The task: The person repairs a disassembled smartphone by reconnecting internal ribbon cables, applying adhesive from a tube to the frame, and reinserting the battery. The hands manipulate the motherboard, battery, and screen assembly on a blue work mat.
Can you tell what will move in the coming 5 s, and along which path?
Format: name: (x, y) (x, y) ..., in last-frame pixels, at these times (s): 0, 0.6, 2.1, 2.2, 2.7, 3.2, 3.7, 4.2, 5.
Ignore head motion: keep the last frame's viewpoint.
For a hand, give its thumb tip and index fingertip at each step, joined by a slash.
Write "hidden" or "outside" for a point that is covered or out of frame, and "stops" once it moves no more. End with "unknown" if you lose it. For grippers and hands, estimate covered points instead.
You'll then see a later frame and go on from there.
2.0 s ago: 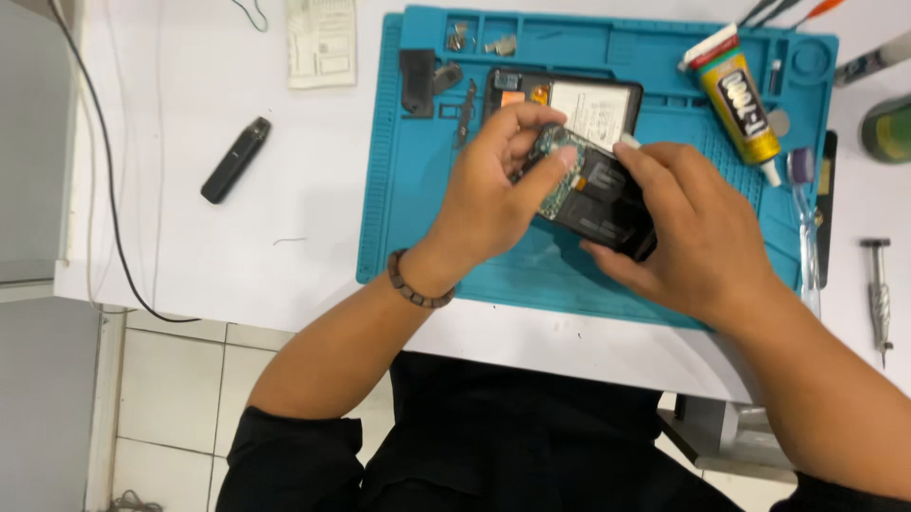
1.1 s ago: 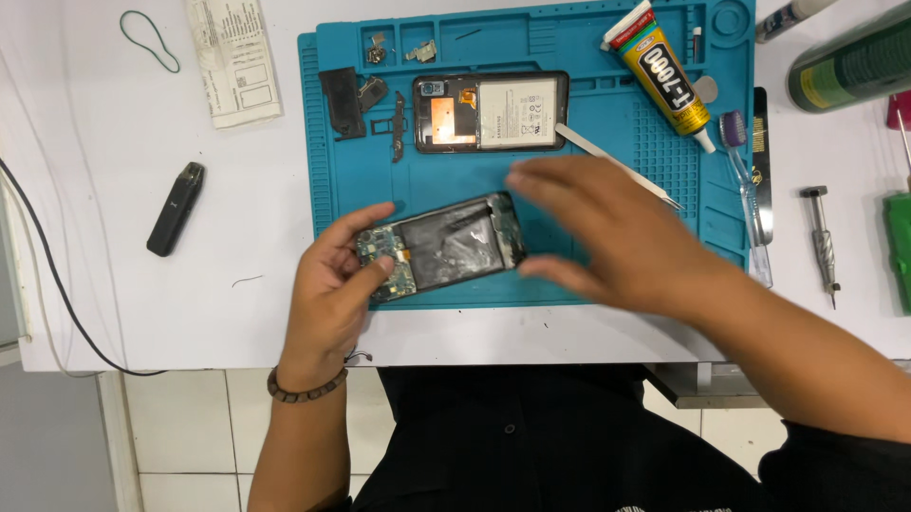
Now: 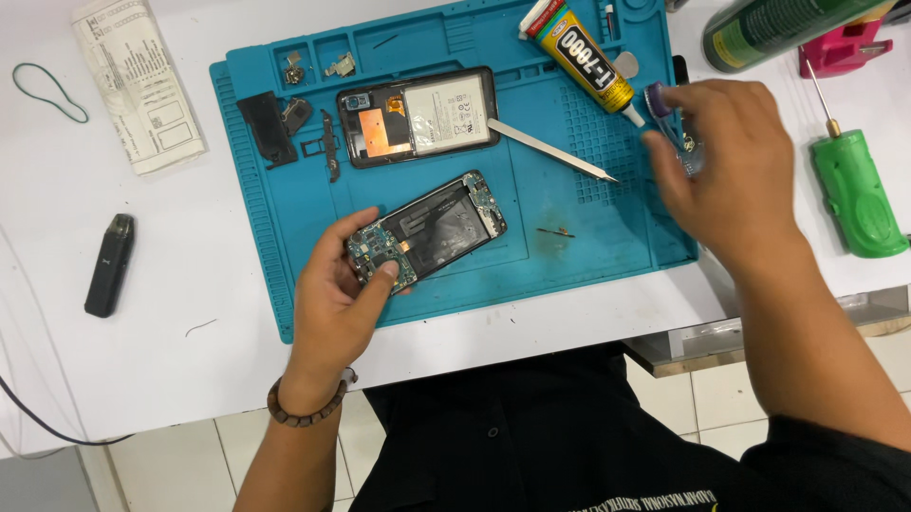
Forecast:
phone screen assembly with motherboard: (426, 233) (429, 225) (395, 231) (395, 231) (402, 227) (400, 219) (405, 217) (410, 216) (414, 215)
yellow T-7000 adhesive tube: (581, 55) (613, 38) (541, 221) (528, 228) (508, 259) (485, 288) (475, 286) (481, 284) (490, 282)
white adhesive tube cap: (633, 115) hidden (313, 234) hidden hidden hidden hidden hidden hidden
left hand: (394, 265)/(377, 212) (403, 272)/(364, 205) (307, 241)/(295, 231) (326, 249)/(301, 214) (370, 263)/(375, 235) (372, 260)/(368, 227) stops
right hand: (649, 131)/(666, 94) (619, 103)/(643, 13) (491, 246)/(483, 214) (484, 256)/(474, 222) (458, 283)/(457, 248) (442, 296)/(438, 263) (433, 294)/(430, 263) (440, 292)/(435, 260) (447, 292)/(438, 259)

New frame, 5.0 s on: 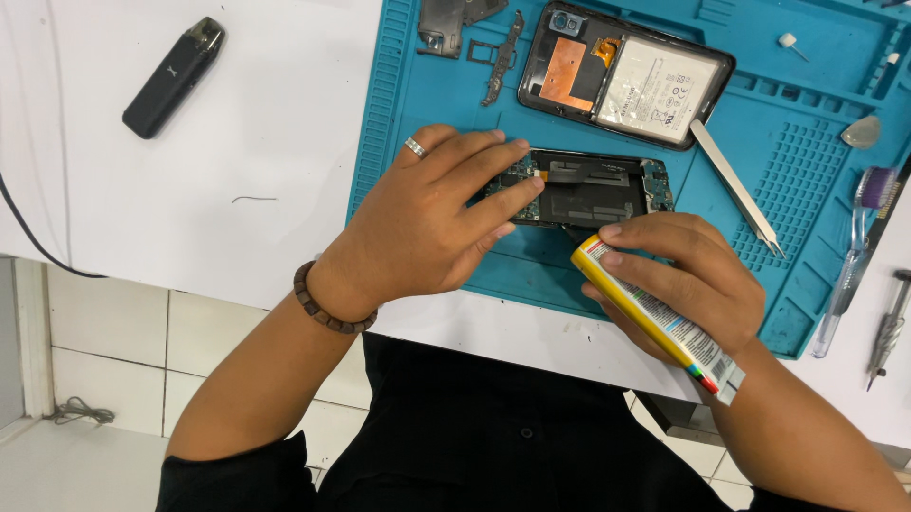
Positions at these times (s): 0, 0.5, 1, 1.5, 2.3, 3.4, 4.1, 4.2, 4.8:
yellow T-7000 adhesive tube: (655, 313) (797, 304) (801, 279) (813, 260) (813, 256) (875, 288) (853, 295) (886, 293) (869, 279)
white adhesive tube cap: hidden hidden (435, 170) (622, 278) (633, 279) (655, 275) (710, 303) (735, 292) (720, 276)
left hand: (512, 220)/(537, 185) (501, 232)/(533, 181) (432, 177)/(437, 148) (645, 291)/(645, 268) (656, 295)/(657, 271) (664, 288)/(651, 278) (701, 288)/(642, 297) (723, 295)/(672, 285) (725, 295)/(680, 275)
right hand: (582, 293)/(605, 259) (736, 295)/(765, 238) (726, 274)/(776, 223) (759, 279)/(726, 232) (768, 272)/(726, 232) (777, 299)/(764, 250) (778, 323)/(766, 257) (808, 321)/(791, 251) (782, 287)/(788, 235)

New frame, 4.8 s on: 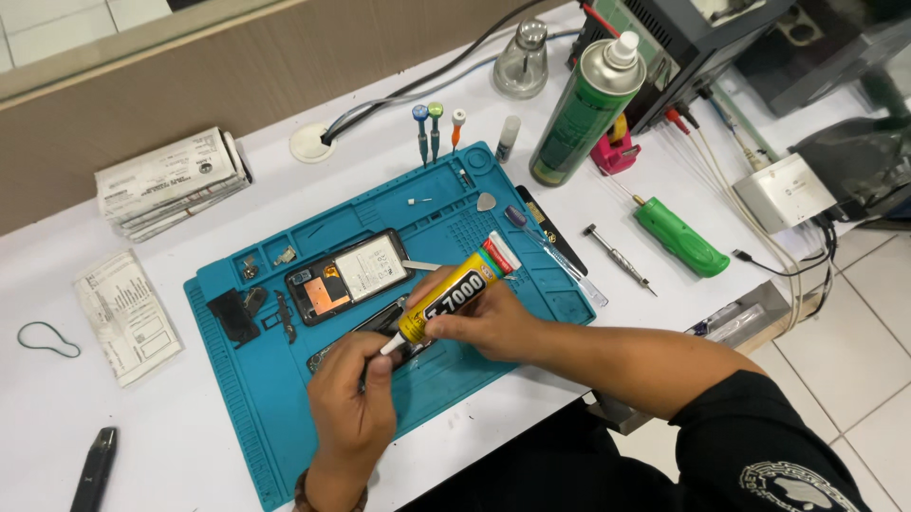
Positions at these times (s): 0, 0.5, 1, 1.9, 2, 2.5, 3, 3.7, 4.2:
phone screen assembly with motherboard: (364, 337) (364, 337) (376, 344) (372, 343) (374, 346) (374, 340) (343, 295) (329, 306) (336, 309)
yellow T-7000 adhesive tube: (455, 292) (522, 248) (500, 241) (466, 242) stops
white adhesive tube cap: (390, 346) (458, 287) (497, 283) (547, 278) stops
small thin flex cable strip: (475, 331) (475, 331) (475, 331) hidden hidden hidden hidden (412, 296) (419, 299)
left hand: (384, 356)/(400, 353) (334, 394)/(320, 363) (388, 385)/(356, 332) (378, 356)/(355, 311) (378, 356)/(357, 314) (372, 358)/(354, 343) (328, 320)/(321, 283) (332, 325)/(304, 292) (342, 328)/(314, 293)
right hand: (427, 325)/(413, 301) (484, 274)/(477, 254) (499, 267)/(525, 234) (469, 331)/(477, 331) (468, 332)/(473, 328) (476, 326)/(486, 335) (481, 332)/(463, 327) (412, 293)/(407, 270) (418, 291)/(418, 284)

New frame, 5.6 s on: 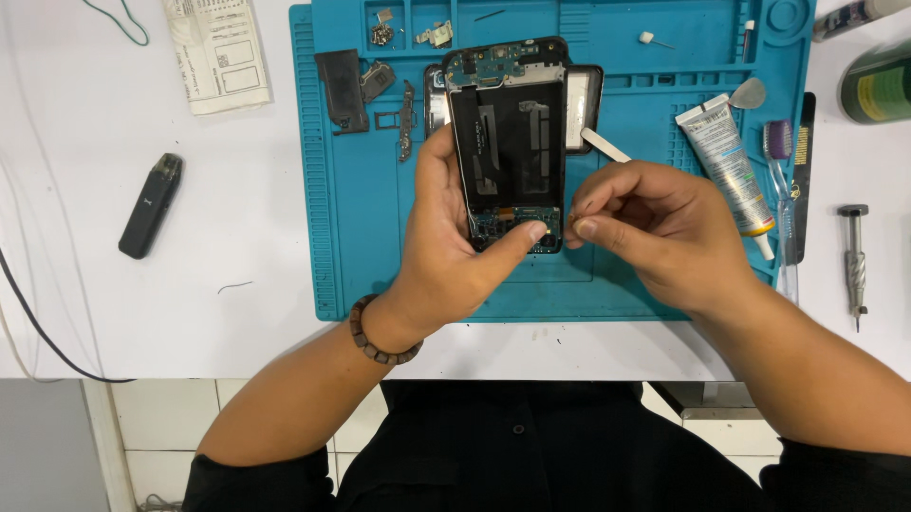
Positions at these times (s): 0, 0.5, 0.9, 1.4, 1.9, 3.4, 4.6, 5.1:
left hand: (541, 222)/(479, 119) (542, 222)/(476, 121) (544, 228)/(474, 126) (546, 231)/(470, 131) (547, 228)/(468, 130) (550, 231)/(480, 134) (533, 225)/(460, 128) (530, 217)/(455, 128)
right hand: (583, 225)/(583, 219) (582, 232)/(577, 229) (572, 228)/(569, 227) (572, 231)/(572, 228) (567, 232)/(574, 229) (565, 249)/(566, 221) (562, 240)/(577, 215) (554, 236)/(574, 214)

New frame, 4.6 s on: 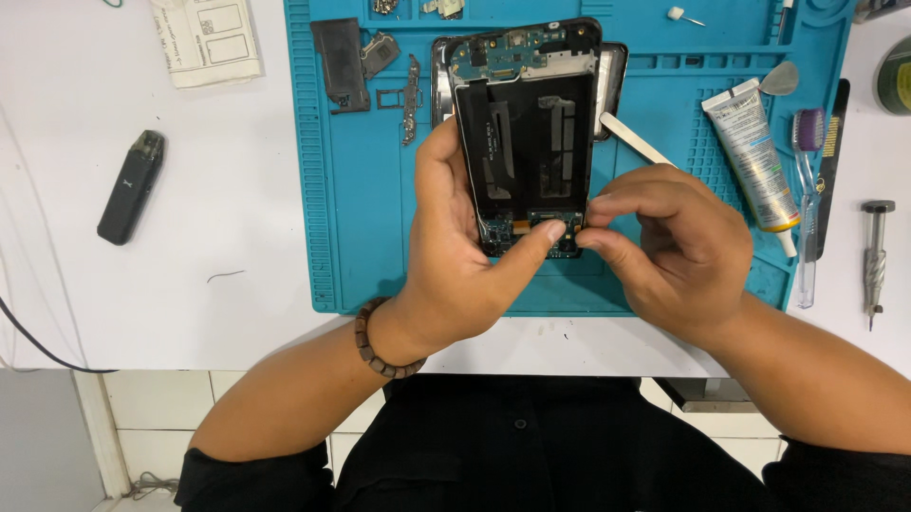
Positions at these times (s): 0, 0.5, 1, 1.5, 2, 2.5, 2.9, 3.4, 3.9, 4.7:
phone screen assembly with motherboard: (527, 141) (517, 136) (517, 136) (515, 137) (523, 158) (523, 159) (525, 156) (528, 144) (542, 155) (558, 168)
small thin flex cable strip: (582, 225) (577, 216) (574, 215) (577, 217) (575, 220) (577, 223) (575, 225) (581, 224) (590, 235) (593, 245)
left hand: (555, 221)/(477, 111) (551, 212)/(471, 110) (551, 212)/(474, 111) (551, 216)/(466, 115) (561, 228)/(467, 138) (563, 229)/(470, 136) (564, 227)/(479, 126) (570, 226)/(495, 101) (579, 237)/(515, 110) (590, 257)/(539, 123)
right hand: (582, 236)/(600, 209) (574, 231)/(596, 208) (578, 229)/(587, 195) (583, 228)/(600, 196) (580, 228)/(599, 206) (579, 230)/(583, 219) (575, 235)/(581, 217) (591, 241)/(589, 229) (593, 244)/(597, 243) (591, 250)/(594, 258)

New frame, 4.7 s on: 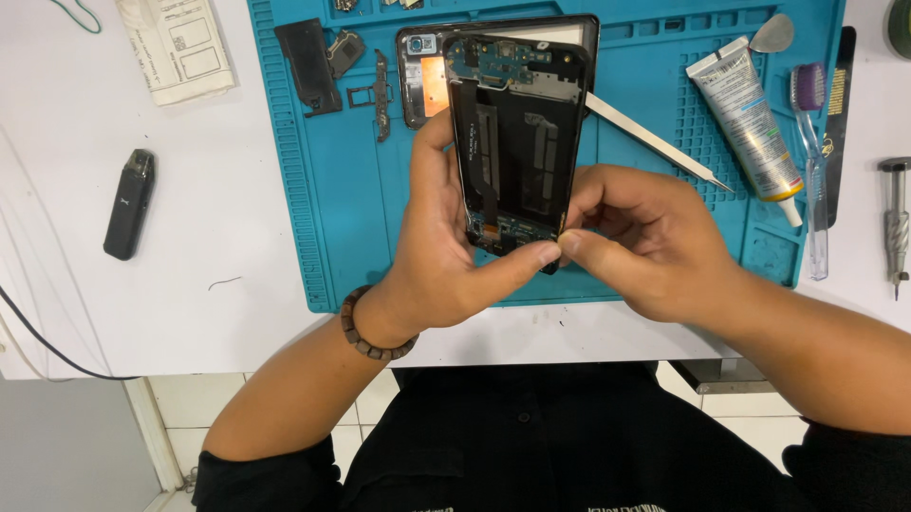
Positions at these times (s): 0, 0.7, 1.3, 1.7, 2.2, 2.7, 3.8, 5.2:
phone screen assembly with motherboard: (515, 154) (532, 161) (519, 154) (508, 148) (506, 143) (511, 149) (538, 167) (545, 164)
small thin flex cable strip: (562, 230) (557, 239) (553, 246) (548, 238) (549, 235) (556, 236) hidden hidden
left hand: (553, 244)/(488, 108) (560, 246)/(496, 112) (535, 226)/(501, 114) (536, 223)/(484, 105) (537, 221)/(477, 102) (541, 227)/(480, 105) (549, 243)/(504, 115) (448, 171)/(469, 67)
right hand: (561, 235)/(564, 243) (564, 229)/(564, 246) (572, 229)/(556, 231) (559, 242)/(548, 229) (558, 242)/(548, 225) (562, 239)/(550, 229) (581, 230)/(573, 235) (651, 149)/(648, 106)

